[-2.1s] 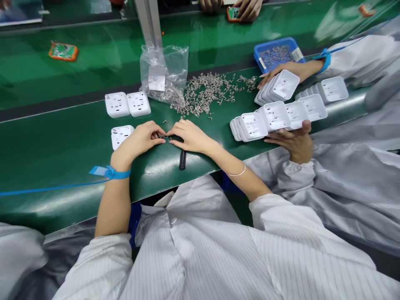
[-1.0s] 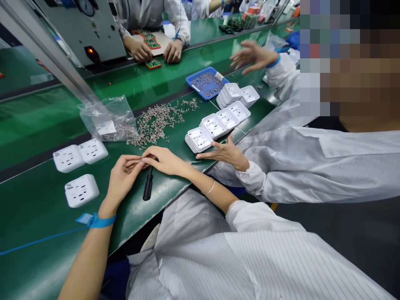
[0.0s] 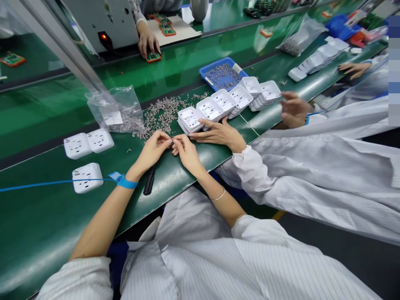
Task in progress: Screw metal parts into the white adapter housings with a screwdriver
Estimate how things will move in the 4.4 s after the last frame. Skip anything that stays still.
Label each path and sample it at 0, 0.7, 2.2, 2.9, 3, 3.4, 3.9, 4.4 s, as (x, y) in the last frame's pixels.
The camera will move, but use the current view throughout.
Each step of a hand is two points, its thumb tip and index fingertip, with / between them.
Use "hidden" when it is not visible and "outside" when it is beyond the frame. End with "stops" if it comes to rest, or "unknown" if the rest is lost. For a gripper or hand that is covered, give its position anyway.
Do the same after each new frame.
left hand: (172, 141)/(169, 139) (173, 144)/(173, 143) (169, 150)/(170, 147) (174, 143)/(169, 133) (174, 145)/(169, 136) (172, 144)/(172, 145) stops
right hand: (174, 141)/(173, 141) (170, 147)/(173, 144) (170, 147)/(173, 145) (165, 152)/(163, 144) (165, 151)/(165, 145) (166, 147)/(167, 146) (166, 147)/(166, 147) (169, 146)/(169, 147)

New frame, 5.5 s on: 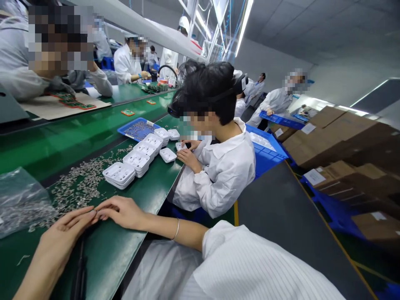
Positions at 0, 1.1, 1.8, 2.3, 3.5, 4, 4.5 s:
left hand: (96, 211)/(93, 208) (96, 211)/(94, 213) (99, 224)/(105, 223) (93, 214)/(89, 219) unknown
right hand: (97, 214)/(93, 212) (100, 209)/(102, 208) (110, 206)/(122, 206) (95, 215)/(99, 219) (90, 231)/(92, 218) unknown

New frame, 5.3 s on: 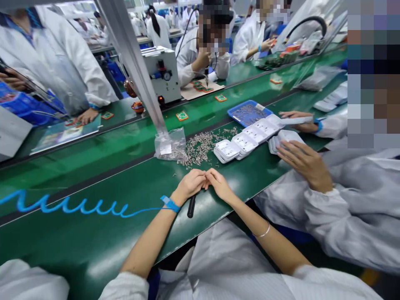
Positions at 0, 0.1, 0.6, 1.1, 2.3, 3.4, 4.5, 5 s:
bunch of small metal parts: hidden hidden hidden hidden hidden (198, 160) (183, 161) (189, 159)
left hand: (205, 180)/(207, 179) (204, 180)/(207, 179) (204, 180)/(207, 178) (205, 180)/(208, 177) (204, 176)/(206, 171) (195, 166)/(198, 162) (174, 169)/(179, 163) (175, 168)/(179, 163)
right hand: (205, 172)/(205, 178) (208, 169)/(207, 179) (203, 176)/(204, 176) (204, 173)/(205, 181) (205, 172)/(204, 181) (211, 170)/(208, 164) (184, 165)/(185, 159) (190, 161)/(189, 157)

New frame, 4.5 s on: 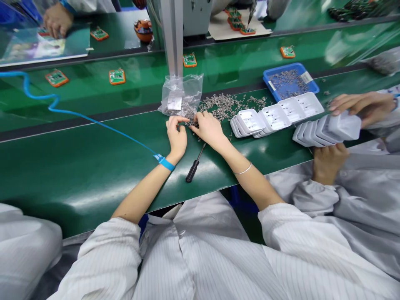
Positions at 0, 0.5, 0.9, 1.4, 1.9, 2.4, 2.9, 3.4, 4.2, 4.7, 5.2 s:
black-handled screwdriver: (195, 165) (195, 165) (195, 165) (195, 165) (195, 165) (195, 165) (195, 165) (225, 208) (241, 145) (179, 175) (182, 154)
white adapter housing: (251, 121) (251, 121) (251, 121) (251, 121) (251, 121) (251, 121) (251, 121) (251, 121) (249, 127) (162, 173) (157, 159)
white adapter housing: hidden hidden hidden hidden hidden hidden hidden hidden (241, 129) (160, 172) (160, 160)
white adapter housing: hidden hidden hidden hidden hidden hidden hidden hidden (255, 133) (164, 178) (155, 164)
white adapter housing: hidden hidden hidden hidden hidden hidden hidden hidden (241, 134) (160, 174) (161, 163)
bunch of small metal parts: (193, 122) (201, 121) (199, 120) (194, 125) (198, 129) (192, 123) (200, 122) (217, 131) hidden hidden hidden
left hand: (180, 129)/(188, 123) (181, 128)/(189, 124) (182, 128)/(189, 121) (188, 117)/(191, 114) (197, 123)/(200, 119) (199, 124)/(197, 117) (195, 123)/(197, 115) (253, 142)/(258, 136) (253, 126)/(241, 126) (160, 168)/(151, 160) (169, 172)/(165, 145)
right hand: (192, 127)/(195, 121) (201, 124)/(200, 120) (203, 117)/(205, 114) (197, 120)/(195, 119) (196, 125)/(197, 117) (197, 119)/(194, 119) (207, 127)/(203, 120) (221, 204)/(216, 201) (240, 143)/(248, 137) (174, 181)/(173, 165) (174, 162)/(172, 149)

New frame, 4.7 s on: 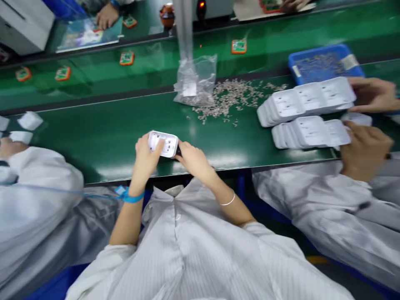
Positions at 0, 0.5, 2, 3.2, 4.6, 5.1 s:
black-handled screwdriver: (179, 151) (186, 133) (158, 100) (195, 129) (208, 140) (221, 114)
white adapter housing: (163, 144) (161, 132) (155, 112) (178, 127) (191, 134) (193, 139)
white adapter housing: (163, 146) (165, 135) (155, 121) (152, 119) (151, 125) (151, 125)
white adapter housing: (163, 147) (157, 134) (145, 140) (145, 140) (154, 139) (154, 141)
white adapter housing: (163, 148) (159, 136) (168, 168) (163, 153) stops
left hand: (161, 139)/(156, 132) (170, 145)/(169, 121) (180, 177)/(178, 154) (147, 121)/(152, 115) (172, 160)/(167, 130) (190, 155)/(189, 145)
right hand: (173, 154)/(175, 141) (176, 138)/(176, 127) (151, 105)/(155, 101) (186, 130)/(186, 129) (197, 140)/(198, 141) (207, 84)/(212, 113)

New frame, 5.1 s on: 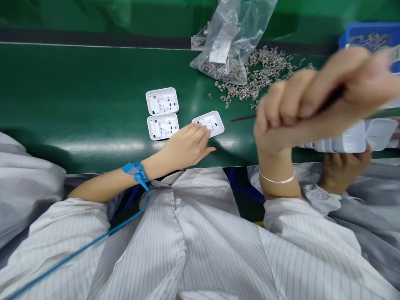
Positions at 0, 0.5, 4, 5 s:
black-handled screwdriver: (300, 108) (238, 78) (147, 83) (131, 44)
left hand: (212, 150)/(208, 135) (218, 147)/(211, 140) (167, 149)/(168, 132) (153, 140)/(160, 122)
right hand: (365, 46)/(304, 108) (254, 38)/(226, 72) (112, 10)/(152, 71) unknown

